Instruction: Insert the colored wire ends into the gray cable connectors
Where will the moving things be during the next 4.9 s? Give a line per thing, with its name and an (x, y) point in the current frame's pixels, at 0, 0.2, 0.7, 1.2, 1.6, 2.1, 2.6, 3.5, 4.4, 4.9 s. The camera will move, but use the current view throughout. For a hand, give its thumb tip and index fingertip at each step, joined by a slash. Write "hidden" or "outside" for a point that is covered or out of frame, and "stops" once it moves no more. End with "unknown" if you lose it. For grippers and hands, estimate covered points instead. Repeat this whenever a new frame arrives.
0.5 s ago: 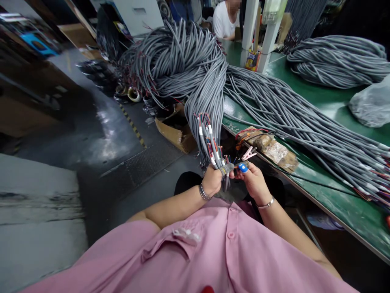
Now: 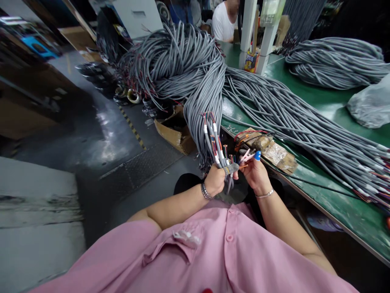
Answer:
bunch of gray cables with colored wire ends: (214, 149) (216, 149) (209, 151) (214, 150) (214, 150) (209, 152) (227, 154) (212, 153) (220, 149) (213, 151)
left hand: (237, 164)/(236, 173) (238, 165)/(236, 175) (234, 165)/(231, 175) (237, 164)/(236, 173) (237, 165)/(236, 174) (232, 168)/(231, 176) (239, 180)/(234, 180) (234, 171)/(232, 176) (241, 166)/(237, 174) (237, 170)/(233, 177)
right hand: (257, 152)/(246, 158) (255, 151)/(248, 157) (259, 152)/(247, 156) (256, 152)/(246, 157) (255, 150)/(247, 154) (256, 156)/(242, 162) (236, 174)/(236, 174) (238, 170)/(239, 171) (256, 151)/(247, 157) (261, 152)/(246, 157)

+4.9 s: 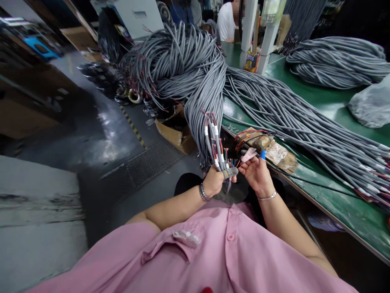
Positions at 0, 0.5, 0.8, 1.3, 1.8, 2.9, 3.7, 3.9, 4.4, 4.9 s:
bunch of gray cables with colored wire ends: (214, 151) (216, 148) (217, 150) (212, 151) (222, 156) (225, 155) (209, 152) stops
left hand: (238, 169)/(234, 176) (239, 163)/(237, 171) (239, 164)/(236, 171) (232, 168)/(233, 169) (234, 186)/(231, 184) (236, 179)/(232, 183) (229, 168)/(228, 171) stops
right hand: (261, 152)/(247, 157) (258, 152)/(246, 158) (258, 151)/(247, 155) (257, 160)/(250, 163) (227, 173)/(230, 172) (234, 173)/(236, 173) (233, 171)/(234, 173) (235, 171)/(234, 171) (234, 167)/(235, 169) (236, 170)/(234, 169)

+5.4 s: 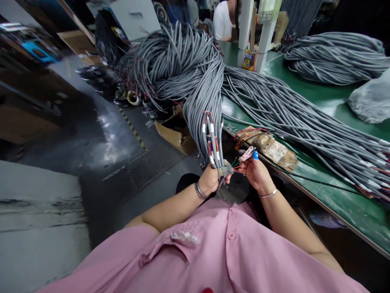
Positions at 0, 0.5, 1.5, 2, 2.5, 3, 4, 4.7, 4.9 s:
bunch of gray cables with colored wire ends: (211, 148) (221, 146) (217, 149) (218, 149) (213, 148) (215, 149) (219, 154) (213, 151) (215, 149)
left hand: (232, 169)/(230, 171) (235, 168)/(234, 170) (238, 168)/(235, 172) (238, 169)/(234, 173) (236, 165)/(235, 169) (236, 166)/(235, 171) (236, 173)/(234, 180) (234, 169)/(233, 173) (236, 169)/(234, 174)
right hand: (254, 152)/(243, 157) (255, 150)/(247, 152) (254, 151)/(247, 153) (259, 150)/(247, 155) (258, 152)/(248, 156) (259, 150)/(248, 153) (238, 170)/(238, 173) (257, 157)/(246, 161) (257, 151)/(244, 154)

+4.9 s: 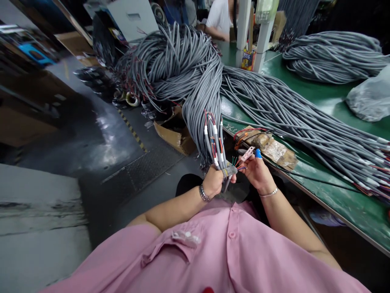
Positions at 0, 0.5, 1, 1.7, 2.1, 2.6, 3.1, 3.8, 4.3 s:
right hand: (257, 150)/(243, 154) (257, 152)/(249, 156) (255, 148)/(245, 153) (256, 150)/(247, 153) (253, 150)/(249, 152) (258, 150)/(249, 153) (252, 153)/(248, 155) (255, 149)/(247, 153) (239, 168)/(237, 168)

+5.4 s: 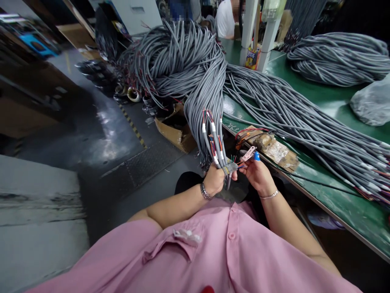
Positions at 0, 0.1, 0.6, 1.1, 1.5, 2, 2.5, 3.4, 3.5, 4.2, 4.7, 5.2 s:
bunch of gray cables with colored wire ends: (214, 149) (215, 147) (219, 146) (219, 146) (213, 151) (225, 154) (221, 153) (209, 152) (213, 152) (208, 153) stops
left hand: (237, 164)/(234, 171) (238, 163)/(235, 170) (241, 161)/(239, 170) (242, 162)/(239, 170) (234, 168)/(233, 177) (237, 176)/(233, 183) (236, 173)/(234, 180) (231, 167)/(231, 175) (233, 169)/(232, 178) (229, 170)/(226, 177) stops
right hand: (255, 155)/(246, 158) (253, 154)/(246, 157) (256, 150)/(248, 156) (259, 151)/(247, 157) (253, 162)/(243, 166) (238, 173)/(238, 176) (238, 170)/(237, 173) (237, 168)/(236, 171) (236, 167)/(236, 171) (233, 168)/(233, 170) (233, 170)/(234, 172) (235, 173)/(236, 175)

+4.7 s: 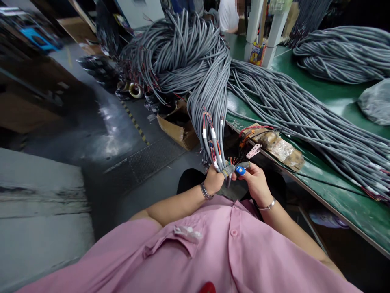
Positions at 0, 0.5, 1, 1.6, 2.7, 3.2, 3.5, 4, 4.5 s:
bunch of gray cables with colored wire ends: (213, 151) (212, 149) (214, 146) (227, 142) (226, 143) (222, 145) (221, 144) (224, 144) (226, 150)
left hand: (234, 166)/(233, 174) (234, 165)/(233, 174) (236, 166)/(234, 172) (245, 163)/(241, 168) (246, 162)/(241, 168) (244, 164)/(240, 173) (244, 163)/(239, 170) (246, 162)/(242, 168) (243, 171)/(240, 179)
right hand: (238, 168)/(239, 170) (240, 170)/(240, 173) (264, 157)/(250, 161) (263, 148)/(253, 154) (261, 149)/(253, 153) (268, 149)/(253, 152) (264, 150)/(254, 152) (261, 149)/(253, 152) (245, 167)/(244, 169)

